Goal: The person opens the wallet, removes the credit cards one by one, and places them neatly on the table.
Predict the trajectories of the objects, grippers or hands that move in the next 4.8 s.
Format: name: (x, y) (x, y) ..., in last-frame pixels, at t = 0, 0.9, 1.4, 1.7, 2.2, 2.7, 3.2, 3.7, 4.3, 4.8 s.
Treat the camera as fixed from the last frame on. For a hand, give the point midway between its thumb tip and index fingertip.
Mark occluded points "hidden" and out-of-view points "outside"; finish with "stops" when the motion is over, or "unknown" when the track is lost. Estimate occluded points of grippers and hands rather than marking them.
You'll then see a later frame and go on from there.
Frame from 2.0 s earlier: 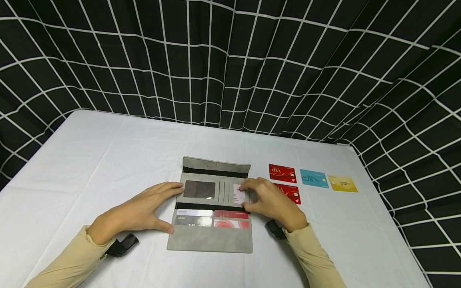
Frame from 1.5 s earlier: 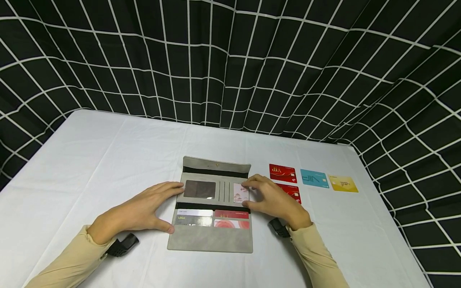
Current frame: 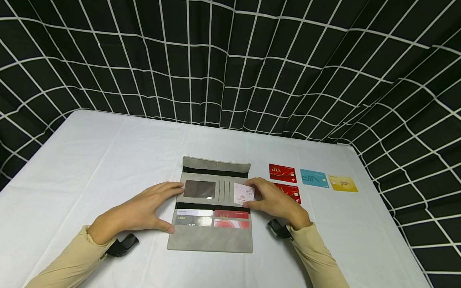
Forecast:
pale pink floral VIP card: (243, 194) (246, 194) (249, 194) (250, 194) (253, 193) (257, 189) (266, 190) (272, 191) (281, 192) (287, 193)
right hand: (248, 196) (253, 194) (258, 194) (259, 192) (261, 190) (266, 187) (275, 187) (282, 189) (291, 190) (298, 191)

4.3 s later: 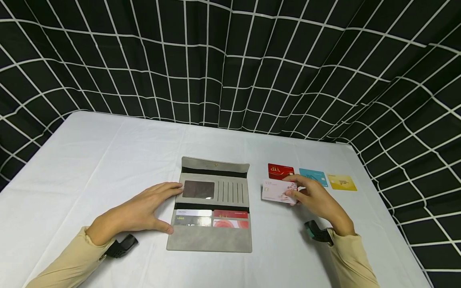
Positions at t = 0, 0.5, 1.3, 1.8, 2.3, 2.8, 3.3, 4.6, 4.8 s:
pale pink floral VIP card: (279, 191) (286, 193) (297, 193) (302, 193) (310, 194) (316, 195) stops
right hand: (289, 189) (296, 190) (307, 189) (313, 189) (320, 189) (328, 189) stops

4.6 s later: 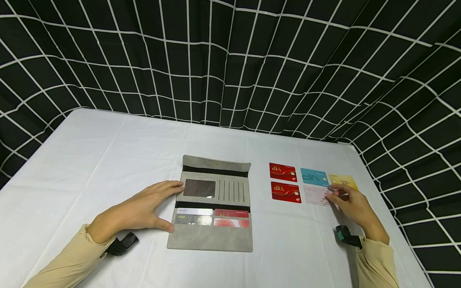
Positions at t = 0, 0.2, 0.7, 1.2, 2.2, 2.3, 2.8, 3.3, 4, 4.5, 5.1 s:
right hand: (333, 191) (331, 190) (327, 186) (318, 185) (293, 190) (288, 193) (271, 200) (258, 206) (248, 214) (245, 215) (244, 213)

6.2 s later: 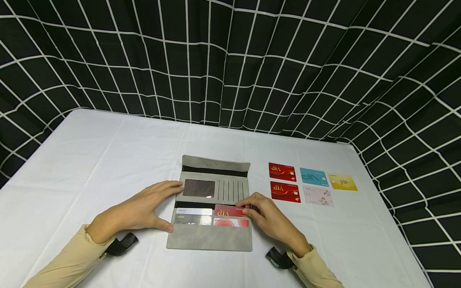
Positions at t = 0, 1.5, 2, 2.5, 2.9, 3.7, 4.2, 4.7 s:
red VIP card: (231, 211) (232, 209) (232, 207) (232, 207) (232, 207) (235, 204) (244, 199) (253, 195)
right hand: (243, 209) (242, 208) (243, 205) (244, 203) (243, 205) (247, 200) (257, 195) (266, 190)

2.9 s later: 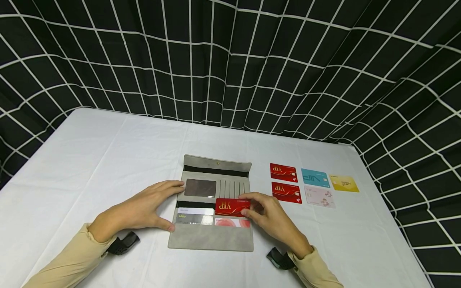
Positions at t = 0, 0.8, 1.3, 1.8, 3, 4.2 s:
red VIP card: (233, 207) (236, 204) (246, 199) (254, 195) (299, 195) (334, 196)
right hand: (244, 206) (249, 200) (259, 195) (268, 190) (313, 189) (350, 190)

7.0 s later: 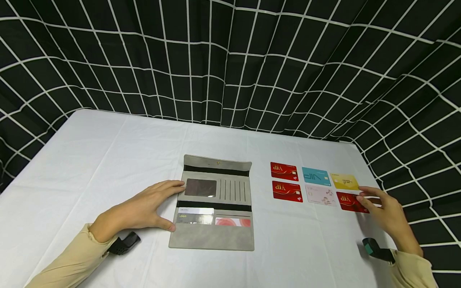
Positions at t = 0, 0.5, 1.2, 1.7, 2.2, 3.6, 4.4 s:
right hand: (364, 193) (351, 192) (329, 192) (313, 193) (293, 201) (248, 216) (243, 225)

